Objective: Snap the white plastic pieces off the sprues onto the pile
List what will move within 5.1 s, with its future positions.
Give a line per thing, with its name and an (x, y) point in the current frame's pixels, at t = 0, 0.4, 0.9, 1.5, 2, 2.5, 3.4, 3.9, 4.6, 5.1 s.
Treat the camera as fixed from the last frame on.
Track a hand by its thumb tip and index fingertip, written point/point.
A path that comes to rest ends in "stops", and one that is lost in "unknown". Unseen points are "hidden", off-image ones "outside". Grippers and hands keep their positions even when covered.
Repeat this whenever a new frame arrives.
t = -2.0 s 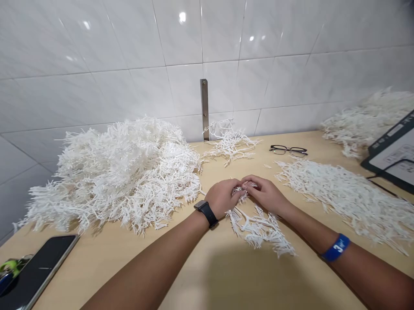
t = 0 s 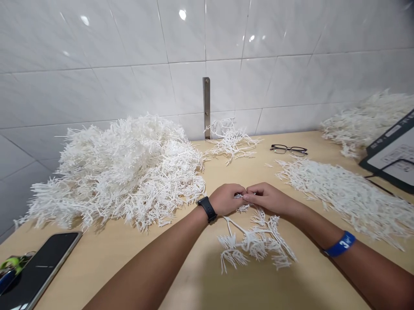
left hand: (249, 199)/(247, 203) (251, 197)/(256, 205) (250, 198)/(244, 206) (249, 191)/(247, 198) (248, 194)/(246, 202) (248, 191)/(247, 198) (242, 189)/(244, 194) (242, 194)/(246, 198) (244, 192)/(245, 196) (243, 189)/(243, 193)
right hand: (243, 196)/(257, 204) (246, 192)/(253, 204) (250, 188)/(260, 200) (248, 184)/(250, 189) (245, 192)/(253, 200) (247, 187)/(255, 198) (241, 193)/(244, 202) (241, 193)/(249, 199) (244, 196)/(250, 206) (244, 198)/(253, 206)

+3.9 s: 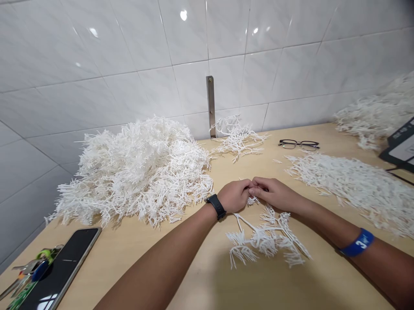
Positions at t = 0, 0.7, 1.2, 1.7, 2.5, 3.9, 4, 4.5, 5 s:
small white plastic pieces: hidden hidden hidden hidden hidden (262, 181) (265, 177) (265, 172) hidden
left hand: (250, 191)/(254, 194) (251, 189)/(253, 193) (250, 185)/(251, 190) (250, 186)/(251, 190) (252, 187)/(253, 190) (251, 176)/(246, 182) (250, 176)/(246, 181) (251, 179)/(249, 184) (251, 181)/(249, 184)
right hand: (248, 190)/(257, 195) (251, 193)/(258, 202) (252, 195)/(261, 203) (251, 192)/(261, 202) (252, 191)/(262, 202) (259, 178)/(270, 192) (261, 173)/(270, 186) (261, 174)/(271, 183) (300, 159)/(300, 158)

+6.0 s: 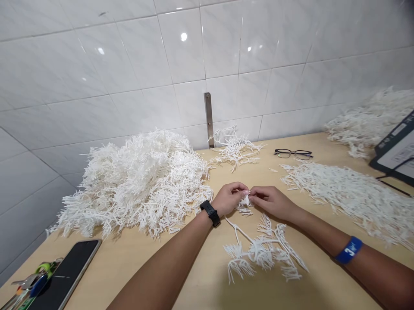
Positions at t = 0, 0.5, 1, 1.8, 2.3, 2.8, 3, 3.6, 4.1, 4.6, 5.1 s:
left hand: (249, 192)/(248, 194) (244, 192)/(249, 192) (246, 193)/(245, 187) (260, 202)/(252, 194) (257, 205)/(251, 198) (258, 207)/(248, 205) (258, 208)/(249, 206) (255, 201)/(251, 201) (252, 200)/(253, 200) (249, 200)/(251, 194) (253, 198)/(254, 204)
right hand: (248, 196)/(251, 203) (251, 191)/(256, 201) (252, 199)/(243, 187) (251, 200)/(256, 206) (249, 201)/(255, 209) (250, 205)/(259, 212) (250, 207)/(260, 212) (254, 196)/(253, 202) (251, 194)/(253, 201) (248, 199)/(254, 207) (251, 194)/(257, 205)

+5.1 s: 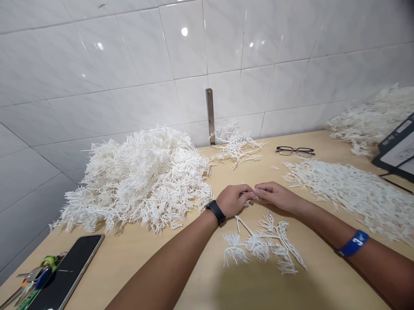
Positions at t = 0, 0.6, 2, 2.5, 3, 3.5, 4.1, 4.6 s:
white plastic branched sprue: (256, 236) (258, 237) (261, 241) stops
left hand: (255, 195)/(255, 201) (256, 193)/(255, 201) (253, 186)/(250, 197) (255, 190)/(251, 201) (255, 193)/(251, 203) (253, 190)/(254, 199) (244, 198)/(254, 195) (238, 193)/(244, 191)
right hand: (253, 191)/(259, 202) (253, 190)/(263, 201) (262, 177)/(267, 185) (249, 196)/(252, 206) (252, 191)/(257, 205) (272, 168)/(278, 176) (259, 188)/(259, 189) (253, 197)/(245, 181)

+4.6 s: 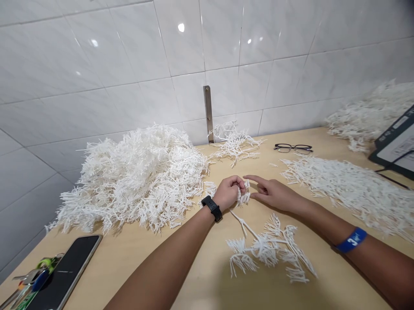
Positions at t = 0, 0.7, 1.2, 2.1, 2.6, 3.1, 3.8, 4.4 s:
left hand: (237, 191)/(243, 189) (258, 198)/(254, 191) (256, 193)/(249, 199) (253, 194)/(254, 192) (251, 194)/(254, 192) (250, 196)/(253, 191) (258, 200)/(251, 202) (260, 200)/(252, 209)
right hand: (251, 195)/(244, 179) (250, 189)/(257, 200) (253, 186)/(262, 199) (258, 181)/(261, 184) (257, 185)/(255, 188) (248, 196)/(248, 195) (251, 194)/(257, 204) (252, 194)/(267, 202)

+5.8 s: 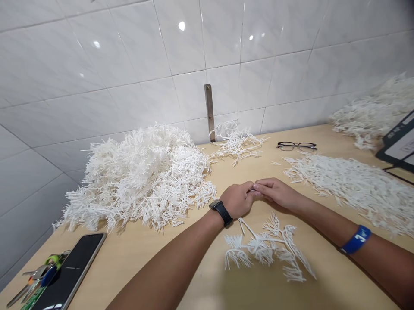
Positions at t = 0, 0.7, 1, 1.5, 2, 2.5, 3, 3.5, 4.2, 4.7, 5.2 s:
left hand: (258, 192)/(254, 196) (252, 190)/(254, 187) (249, 189)/(255, 188) (253, 185)/(259, 177) (250, 189)/(255, 176) (254, 193)/(256, 185) (256, 193)/(259, 185) (253, 192)/(254, 195) (258, 196)/(267, 204) (255, 181)/(252, 194) (257, 183)/(252, 193)
right hand: (253, 186)/(259, 197) (274, 176)/(276, 174) (261, 183)/(264, 183) (252, 184)/(247, 188) (249, 189)/(248, 198) (250, 194)/(251, 200) (251, 189)/(257, 201) (251, 193)/(258, 202) (254, 188)/(268, 202) (261, 178)/(271, 190) (260, 187)/(259, 184)

